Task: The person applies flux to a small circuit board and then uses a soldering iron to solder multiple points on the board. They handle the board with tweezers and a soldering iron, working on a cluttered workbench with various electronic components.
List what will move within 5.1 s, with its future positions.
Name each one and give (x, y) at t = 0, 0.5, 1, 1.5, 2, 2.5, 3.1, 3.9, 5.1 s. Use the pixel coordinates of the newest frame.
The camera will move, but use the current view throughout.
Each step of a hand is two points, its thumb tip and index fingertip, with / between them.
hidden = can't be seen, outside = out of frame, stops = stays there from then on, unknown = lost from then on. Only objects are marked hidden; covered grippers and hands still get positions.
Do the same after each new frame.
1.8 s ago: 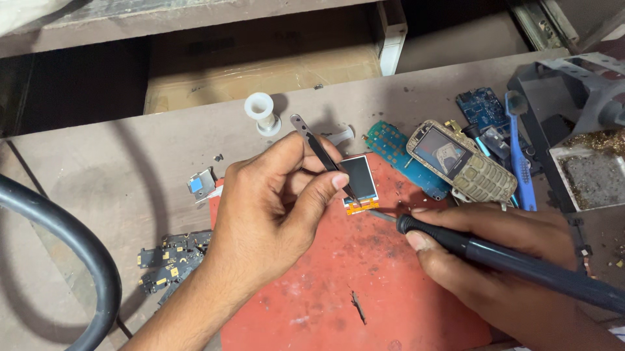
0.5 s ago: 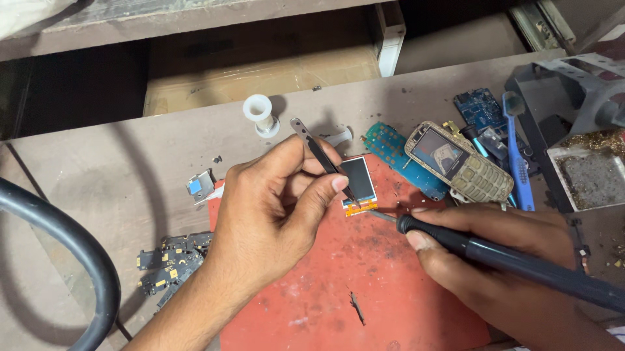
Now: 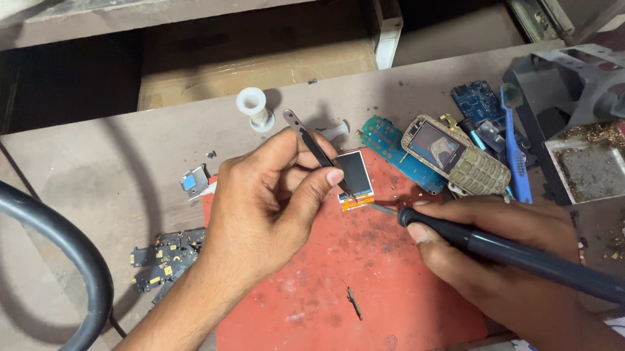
black metal tweezers: (319, 154) (320, 155) (319, 156) (319, 156) (317, 157) (305, 148) (308, 144) (342, 165) (403, 191)
dark soldering iron: (498, 249) (502, 249) (506, 253) (499, 255) (493, 254) (509, 254) (536, 202) (527, 171) (559, 179)
teal keypad circuit board: (400, 154) (400, 154) (400, 154) (400, 154) (400, 154) (400, 154) (400, 154) (400, 154) (383, 190)
small LCD screen with orange flex cable: (353, 176) (353, 176) (353, 176) (353, 176) (353, 176) (353, 176) (353, 176) (333, 178) (332, 183)
worn gold phone front casing: (455, 157) (455, 157) (455, 157) (455, 157) (455, 157) (455, 157) (446, 156) (472, 148) (473, 149)
left hand: (332, 173)/(329, 170) (333, 172)/(330, 168) (331, 173)/(328, 170) (331, 173)/(328, 171) (330, 173)/(327, 171) (320, 165)/(314, 160) (318, 162)/(326, 150) (335, 195)/(336, 143) (344, 187)/(429, 178)
right hand: (422, 228)/(427, 205) (427, 227)/(429, 203) (428, 233)/(430, 208) (420, 232)/(427, 209) (414, 237)/(416, 212) (428, 235)/(433, 199) (467, 169)/(472, 141) (460, 173)/(510, 107) (495, 146)/(535, 99)

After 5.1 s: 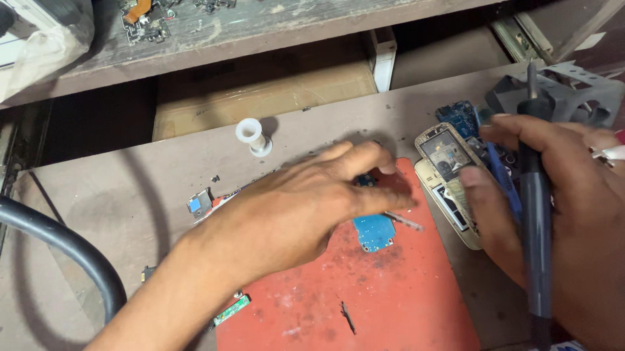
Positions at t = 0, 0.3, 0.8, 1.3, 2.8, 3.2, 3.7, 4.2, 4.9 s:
black metal tweezers: (389, 214) (342, 142) (318, 160) (328, 153) (319, 159) stops
dark soldering iron: (535, 200) (530, 214) (513, 225) (504, 227) (503, 224) (500, 226) stops
left hand: (334, 210)/(413, 201) (324, 160)/(344, 136) (332, 177)/(321, 157) (341, 170)/(329, 152) (330, 171)/(318, 155) stops
right hand: (474, 169)/(507, 125) (474, 186)/(478, 120) (436, 221)/(436, 189) (432, 224)/(430, 203) (435, 220)/(433, 198) (435, 225)/(430, 204) (434, 225)/(433, 200) (433, 229)/(430, 206) (433, 229)/(429, 205)

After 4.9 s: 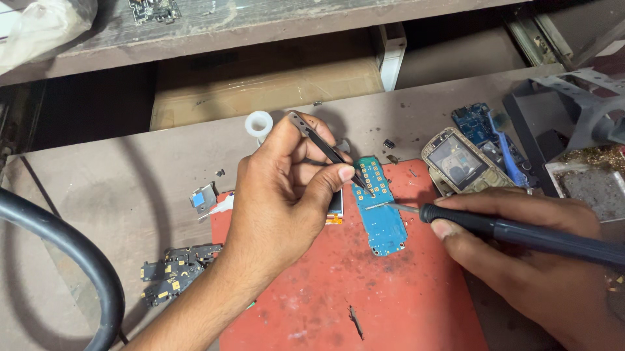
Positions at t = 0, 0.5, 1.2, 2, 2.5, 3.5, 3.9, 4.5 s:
right hand: (447, 230)/(443, 205) (445, 230)/(440, 203) (444, 236)/(438, 210) (445, 238)/(438, 210) (444, 236)/(438, 206) (440, 239)/(433, 206) (440, 235)/(433, 205) (434, 236)/(429, 207)

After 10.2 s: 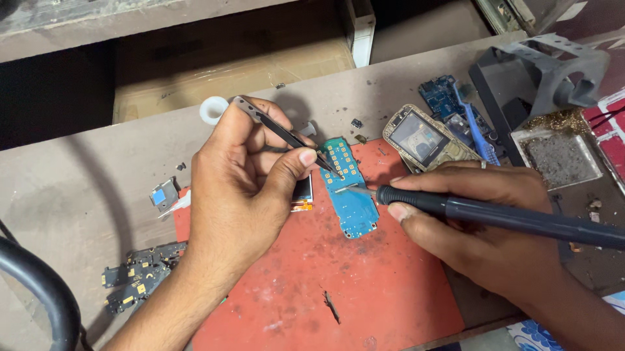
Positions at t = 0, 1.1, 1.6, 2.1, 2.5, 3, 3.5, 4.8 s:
dark soldering iron: (475, 212) (478, 212) (479, 212) stops
right hand: (402, 212)/(396, 185) (407, 214)/(401, 185) (410, 211)/(401, 184) stops

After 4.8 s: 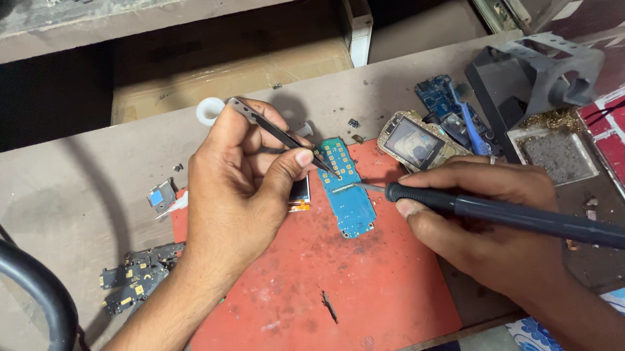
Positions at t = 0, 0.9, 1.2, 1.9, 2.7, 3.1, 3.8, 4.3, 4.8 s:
dark soldering iron: (482, 211) (477, 214) (475, 213) (473, 217) (468, 216) (469, 218) (467, 219) stops
right hand: (413, 208)/(405, 184) (407, 212)/(401, 184) (405, 214)/(399, 186) (400, 219)/(394, 189) (397, 218)/(392, 191) (399, 219)/(391, 192) (394, 217)/(386, 189) (394, 222)/(386, 191) (394, 222)/(386, 195)

